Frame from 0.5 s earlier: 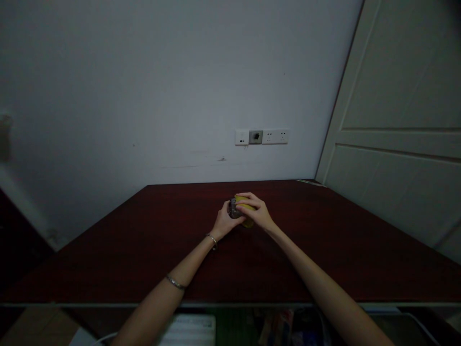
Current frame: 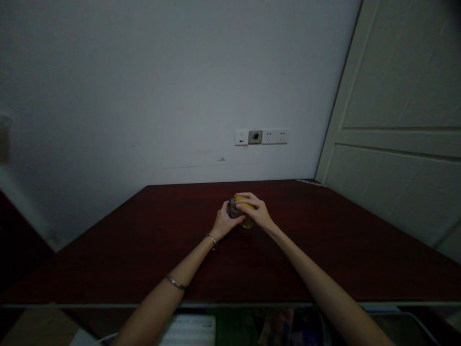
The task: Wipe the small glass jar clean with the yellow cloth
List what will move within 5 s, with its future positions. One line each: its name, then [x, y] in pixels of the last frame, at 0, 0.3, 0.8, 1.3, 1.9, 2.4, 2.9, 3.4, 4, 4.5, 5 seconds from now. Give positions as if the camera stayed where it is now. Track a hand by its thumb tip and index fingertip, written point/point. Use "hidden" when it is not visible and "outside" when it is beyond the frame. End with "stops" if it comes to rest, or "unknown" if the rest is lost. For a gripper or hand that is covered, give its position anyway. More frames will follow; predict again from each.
yellow cloth: [246, 211] [248, 215] [249, 213] [250, 216] [248, 214] [248, 215] [248, 215] [246, 217] [248, 214] [248, 212] [254, 221]
left hand: [245, 217]/[236, 203] [247, 221]/[237, 204] [247, 223]/[237, 203] [248, 226]/[238, 204] [246, 217]/[238, 202] [245, 213]/[239, 203] [243, 209]/[240, 203] [244, 211]/[238, 202] [247, 221]/[237, 209] [249, 224]/[238, 208] [252, 226]/[242, 206]

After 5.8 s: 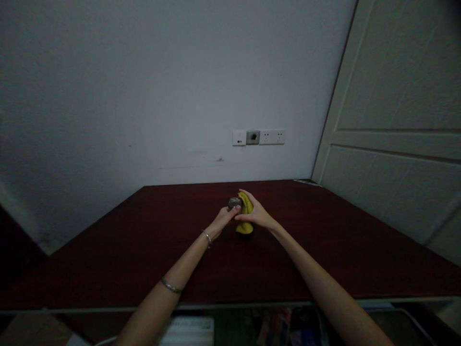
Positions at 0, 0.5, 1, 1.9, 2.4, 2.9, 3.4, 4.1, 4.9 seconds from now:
left hand: [240, 207]/[243, 209] [242, 214]/[238, 199] [242, 217]/[234, 203] [244, 218]/[234, 201] stops
right hand: [237, 218]/[240, 190] [239, 205]/[239, 196] [237, 208]/[237, 193] [239, 206]/[235, 202] [240, 205]/[235, 201] [238, 206]/[234, 202] [237, 208]/[233, 205] stops

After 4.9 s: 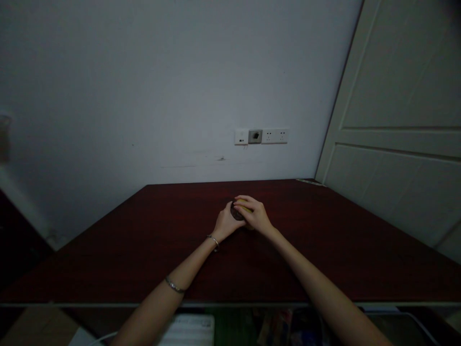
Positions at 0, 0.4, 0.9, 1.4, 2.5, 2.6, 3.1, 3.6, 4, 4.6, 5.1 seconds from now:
right hand: [237, 207]/[233, 205] [242, 202]/[238, 199] [245, 201]/[241, 198] [244, 201]/[241, 197] [240, 208]/[242, 191] [240, 209]/[241, 191] [242, 209]/[237, 204] [242, 209]/[237, 204] [243, 203]/[238, 199] [240, 210]/[234, 206] [241, 207]/[235, 204]

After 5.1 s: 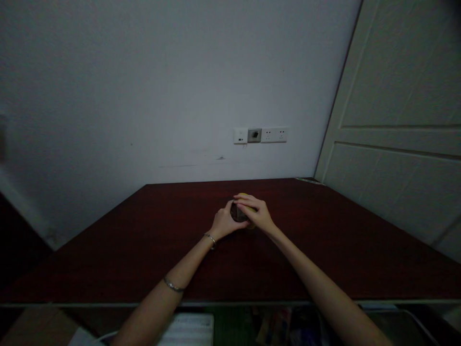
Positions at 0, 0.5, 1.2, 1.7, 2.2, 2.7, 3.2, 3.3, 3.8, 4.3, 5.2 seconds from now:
yellow cloth: [248, 214] [250, 220] [246, 217] [242, 204] [241, 206] [251, 222] [248, 214] [247, 213] [248, 215] [246, 216] [249, 218]
left hand: [247, 224]/[237, 202] [248, 219]/[241, 204] [244, 212]/[237, 201] [243, 220]/[236, 203] unknown
right hand: [240, 206]/[234, 203] [245, 200]/[239, 198] [242, 205]/[236, 202] [239, 208]/[232, 201] [238, 212]/[234, 213] [244, 199]/[242, 199] [244, 210]/[242, 190] [241, 216]/[241, 190] [237, 215]/[240, 192] [238, 209]/[240, 191] [244, 203]/[240, 199]

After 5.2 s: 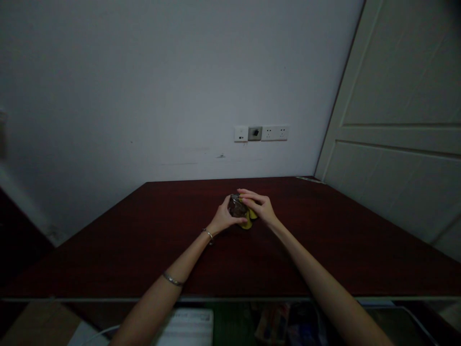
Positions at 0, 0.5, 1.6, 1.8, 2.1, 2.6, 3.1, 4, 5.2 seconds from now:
left hand: [247, 221]/[239, 198] [248, 225]/[240, 197] [248, 226]/[240, 199] [248, 223]/[239, 199] [248, 223]/[240, 198] [246, 212]/[242, 201] [245, 212]/[241, 200] [247, 220]/[240, 203] [242, 209]/[243, 207]

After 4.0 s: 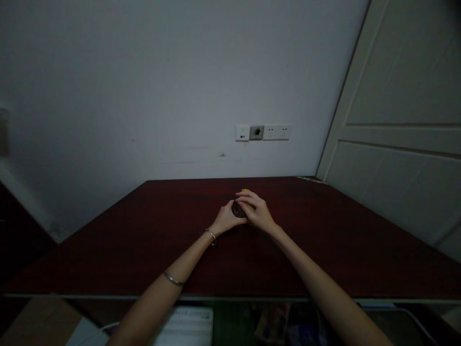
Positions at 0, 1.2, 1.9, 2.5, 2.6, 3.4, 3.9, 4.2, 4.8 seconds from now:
yellow cloth: [247, 209] [249, 215] [247, 213] [244, 216] [245, 214] [247, 216] [250, 218] stops
left hand: [247, 220]/[241, 203] [242, 209]/[243, 207] [241, 214]/[242, 202] [245, 219]/[238, 200] [245, 219]/[238, 199] [247, 221]/[236, 197] stops
right hand: [241, 203]/[235, 202] [244, 203]/[240, 193] [239, 208]/[243, 186] [243, 201]/[241, 189] [243, 203]/[239, 193] [243, 200]/[238, 198] [245, 199]/[239, 200] [246, 196]/[240, 195] [246, 196]/[241, 195]

